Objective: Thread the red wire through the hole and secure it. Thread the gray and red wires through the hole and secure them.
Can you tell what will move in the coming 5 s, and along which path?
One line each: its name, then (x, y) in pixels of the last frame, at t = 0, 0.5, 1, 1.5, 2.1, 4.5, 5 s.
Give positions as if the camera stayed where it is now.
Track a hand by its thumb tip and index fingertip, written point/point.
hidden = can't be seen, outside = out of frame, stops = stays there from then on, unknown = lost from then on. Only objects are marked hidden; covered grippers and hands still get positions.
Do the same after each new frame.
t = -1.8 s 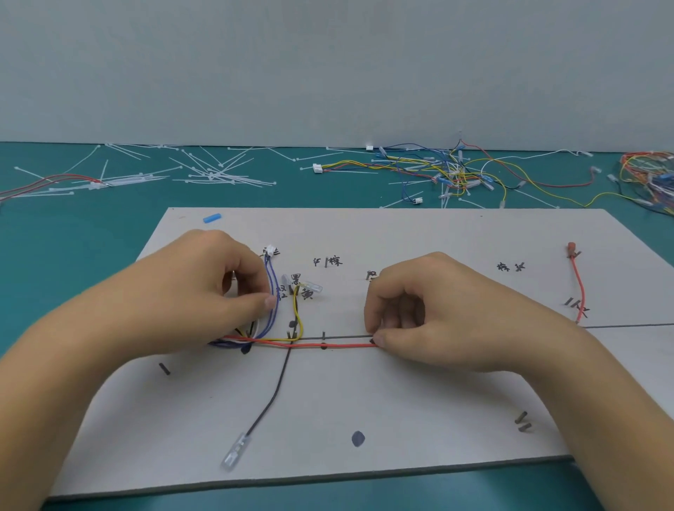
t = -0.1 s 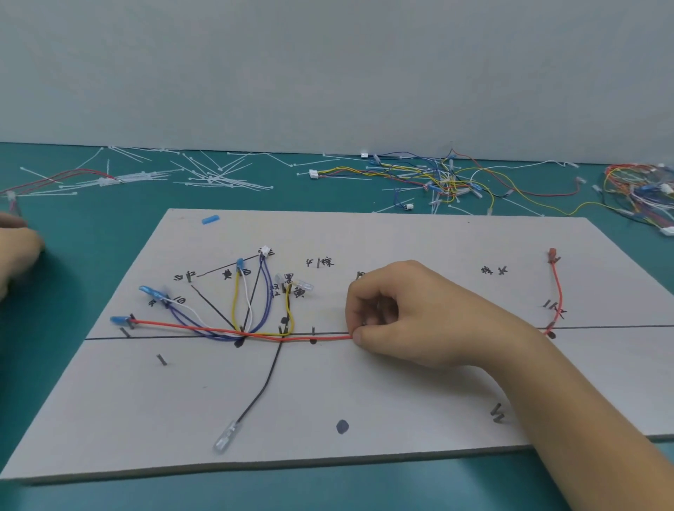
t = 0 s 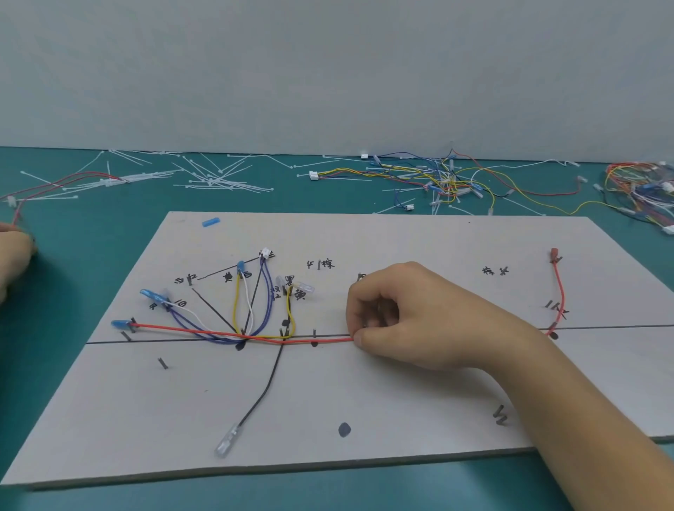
red and gray wire with blue connector: (63, 184) (106, 185) (148, 185) (216, 208) (338, 217) hidden hidden

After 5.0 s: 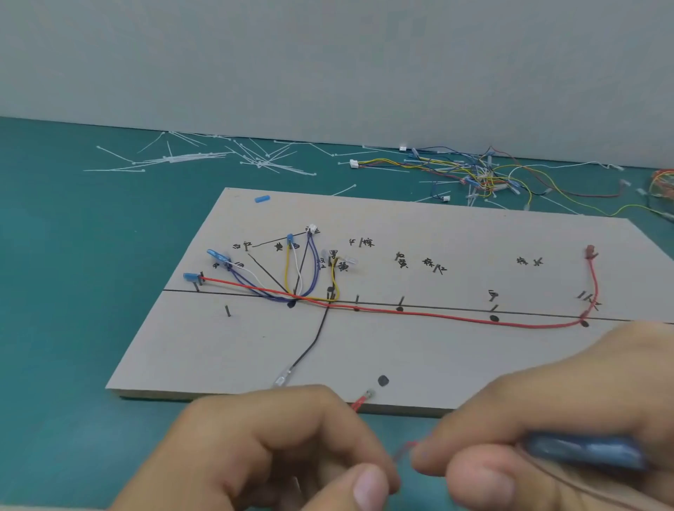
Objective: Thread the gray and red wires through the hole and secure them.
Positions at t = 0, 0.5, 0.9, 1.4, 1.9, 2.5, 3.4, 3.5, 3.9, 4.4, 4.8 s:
red and gray wire with blue connector: hidden hidden (460, 356) (409, 338) (370, 346) (415, 345) (372, 348) (372, 351) (384, 342) (385, 340) (387, 347)

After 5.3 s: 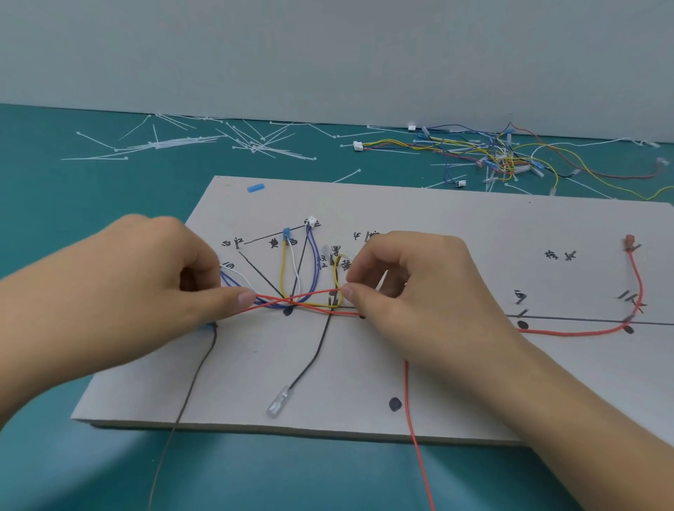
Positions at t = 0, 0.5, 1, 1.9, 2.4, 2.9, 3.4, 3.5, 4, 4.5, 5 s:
red and gray wire with blue connector: (406, 367) (410, 378) (333, 291) (334, 284) (337, 282) (331, 285) (330, 306) (334, 306) (375, 312) (375, 314) (380, 315)
left hand: (252, 288)/(223, 291) (338, 269)/(318, 269) (303, 291)/(313, 296) (310, 283)/(317, 285) (310, 282)/(314, 282) (306, 279)/(313, 280) (300, 293)/(316, 295) (301, 297)/(320, 300) (305, 293)/(313, 301) (287, 287)/(312, 287) (239, 290)/(277, 292)
right hand: (348, 288)/(356, 291) (349, 289)/(355, 294) (351, 292)/(351, 287) (351, 292)/(350, 285) (355, 297)/(351, 287) (352, 300)/(349, 299) (358, 317)/(343, 322) (366, 313)/(347, 318) (376, 277)/(370, 273) (387, 269)/(382, 270) (391, 268)/(383, 273)

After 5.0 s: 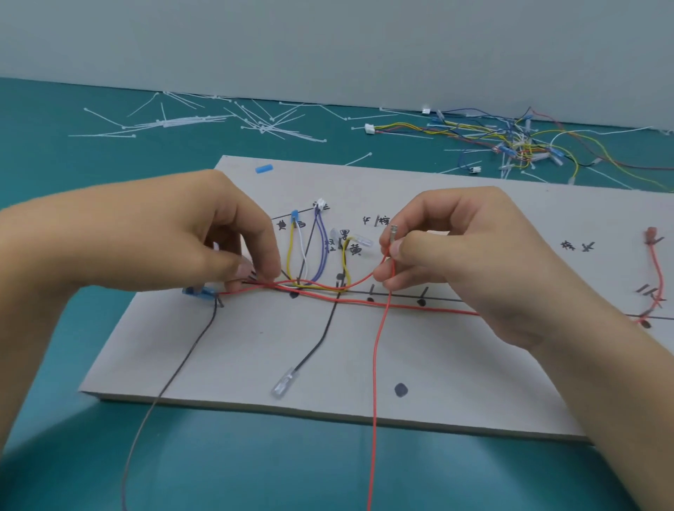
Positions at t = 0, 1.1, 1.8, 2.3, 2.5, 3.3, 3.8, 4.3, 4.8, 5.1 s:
red and gray wire with blue connector: (389, 300) (406, 299) (347, 272) (331, 268) (330, 268) (320, 235) (326, 254) (349, 265) (346, 322) (351, 343)
left hand: (246, 270)/(284, 274) (302, 283)/(304, 284) (318, 282)/(296, 284) (319, 291)/(303, 288) (310, 286)/(301, 285) (285, 233)/(280, 243) (303, 275)/(289, 288) (345, 286)/(324, 292) (349, 301)/(319, 291) (344, 294)/(335, 283)
right hand: (401, 253)/(394, 257) (407, 255)/(383, 245) (386, 238)/(387, 241) (357, 234)/(363, 241) (355, 232)/(362, 239) (351, 233)/(361, 243) (350, 232)/(346, 232) (367, 244)/(352, 235) (368, 284)/(368, 283) (318, 383)/(338, 319)

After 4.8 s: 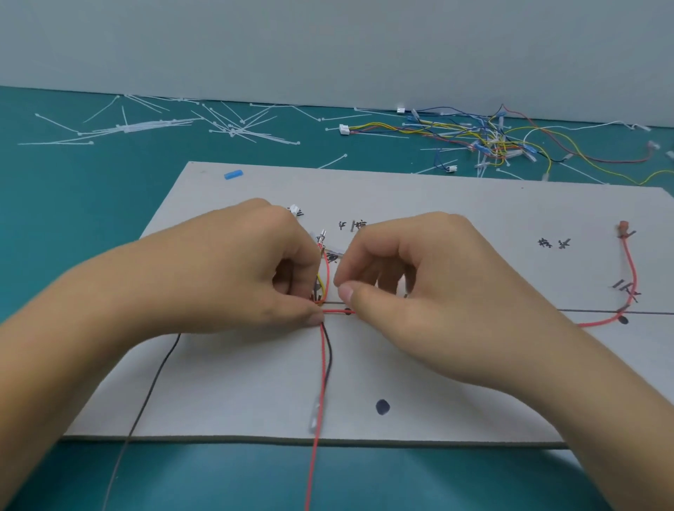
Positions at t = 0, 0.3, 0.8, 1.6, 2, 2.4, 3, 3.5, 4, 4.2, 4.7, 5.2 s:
red and gray wire with blue connector: (322, 337) (328, 360) (321, 393) (366, 303) (378, 304) (385, 306) (411, 305) (412, 302) (416, 303) (417, 306) (309, 294) (301, 287)
left hand: (325, 314)/(293, 305) (318, 308)/(309, 296) (319, 306)/(307, 295) (329, 305)/(322, 304) (331, 305)/(312, 268) (331, 300)/(330, 281) (334, 301)/(338, 310) (349, 305)/(352, 307) (352, 301)/(351, 310) (347, 302)/(347, 311) (230, 295)/(233, 280) (218, 292)/(224, 272)
right hand: (343, 296)/(343, 295) (291, 409)/(311, 338) (327, 394)/(304, 386) (397, 310)/(377, 309) (424, 296)/(416, 299) (415, 300)/(426, 293) (483, 313)/(490, 307) (490, 303)/(503, 295) (515, 315)/(514, 302) (518, 320)/(528, 323) (399, 301)/(418, 304) (433, 291)/(420, 299)

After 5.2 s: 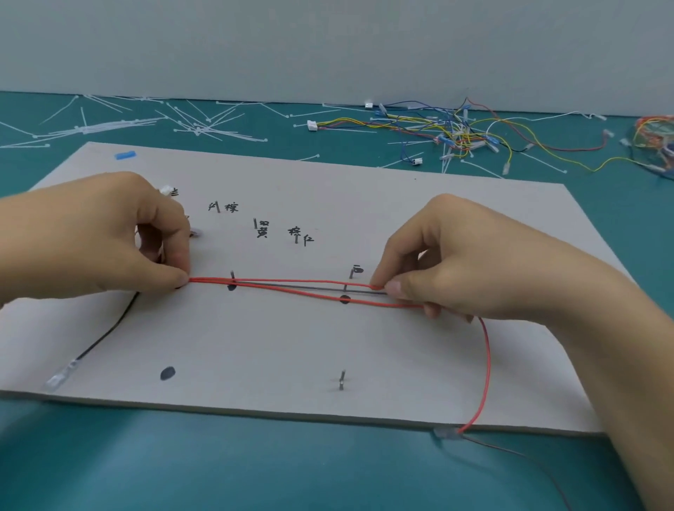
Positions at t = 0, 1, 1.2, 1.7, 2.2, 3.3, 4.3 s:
red and gray wire with blue connector: (263, 281) (378, 289) (375, 290) (377, 287) (363, 280) (191, 276) (227, 278)
left hand: (179, 291)/(186, 271) (343, 288)/(347, 293) (345, 288)/(349, 294) (348, 285)/(342, 295) (322, 282)/(317, 286) (392, 280)/(392, 280) (399, 281)/(400, 286)
right hand: (393, 280)/(380, 288) (443, 277)/(441, 286) (451, 281)/(452, 285) (464, 287)/(471, 298) (448, 281)/(453, 294) (447, 274)/(443, 274) (407, 224)/(420, 232)

